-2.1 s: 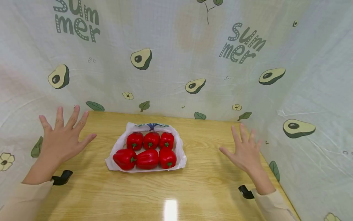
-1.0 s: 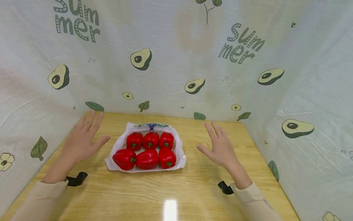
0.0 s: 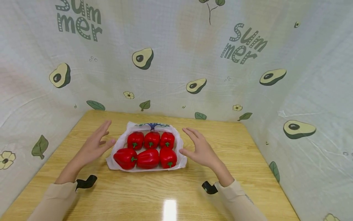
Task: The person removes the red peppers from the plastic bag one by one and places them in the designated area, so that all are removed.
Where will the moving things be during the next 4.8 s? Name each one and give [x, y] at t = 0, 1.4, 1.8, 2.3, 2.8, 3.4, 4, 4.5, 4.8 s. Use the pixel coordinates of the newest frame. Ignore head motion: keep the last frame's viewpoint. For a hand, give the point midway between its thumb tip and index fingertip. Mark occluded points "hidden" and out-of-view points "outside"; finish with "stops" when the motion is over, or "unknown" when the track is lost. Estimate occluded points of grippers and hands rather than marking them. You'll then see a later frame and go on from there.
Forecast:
left hand: [111, 132] [121, 141] [122, 144] [120, 145] [119, 146] stops
right hand: [182, 141] [169, 148] [168, 150] [166, 153] [165, 156] [166, 159] stops

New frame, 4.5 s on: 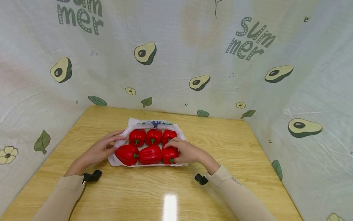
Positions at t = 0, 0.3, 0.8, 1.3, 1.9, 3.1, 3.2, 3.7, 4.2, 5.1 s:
red bell pepper: [170, 155] [170, 155] [169, 155] [172, 154] [188, 138] [198, 129] stops
right hand: [169, 157] [170, 156] [169, 156] [172, 154] [189, 139] [198, 129] stops

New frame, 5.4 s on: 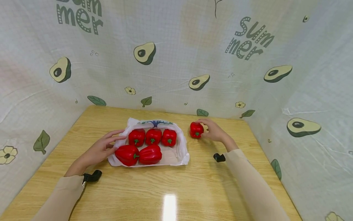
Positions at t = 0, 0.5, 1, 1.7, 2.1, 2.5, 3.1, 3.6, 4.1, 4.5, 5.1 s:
right hand: [200, 129] [190, 130] [176, 138] [159, 149] [156, 153] [154, 156] [154, 158] [155, 159] [153, 159] [153, 158] [156, 155]

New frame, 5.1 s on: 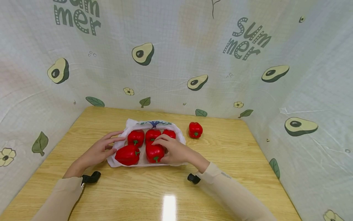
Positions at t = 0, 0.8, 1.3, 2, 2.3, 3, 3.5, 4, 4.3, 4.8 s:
red bell pepper: [155, 152] [175, 140] [195, 133] [213, 130] stops
right hand: [155, 156] [176, 142] [197, 136] [216, 132] stops

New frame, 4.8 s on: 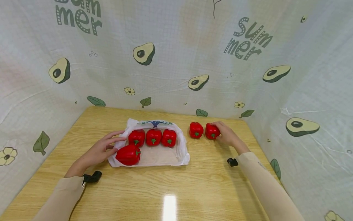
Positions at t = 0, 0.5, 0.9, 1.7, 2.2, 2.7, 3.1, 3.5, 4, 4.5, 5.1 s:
right hand: [216, 132] [216, 131] [216, 132] [217, 131] [209, 130] [195, 132] [184, 137] [173, 140] [159, 146] [146, 153] [134, 157]

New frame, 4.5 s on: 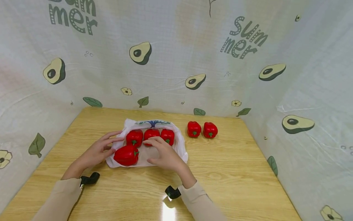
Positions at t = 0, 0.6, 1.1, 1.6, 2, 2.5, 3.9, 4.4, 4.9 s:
red bell pepper: [126, 155] [126, 155] [126, 156] [127, 156] [128, 155] [129, 156] [132, 155] [138, 152] [148, 147]
right hand: [144, 153] [132, 158] [128, 159] [130, 159] [131, 158] [129, 159] [132, 157] [139, 153] [149, 150]

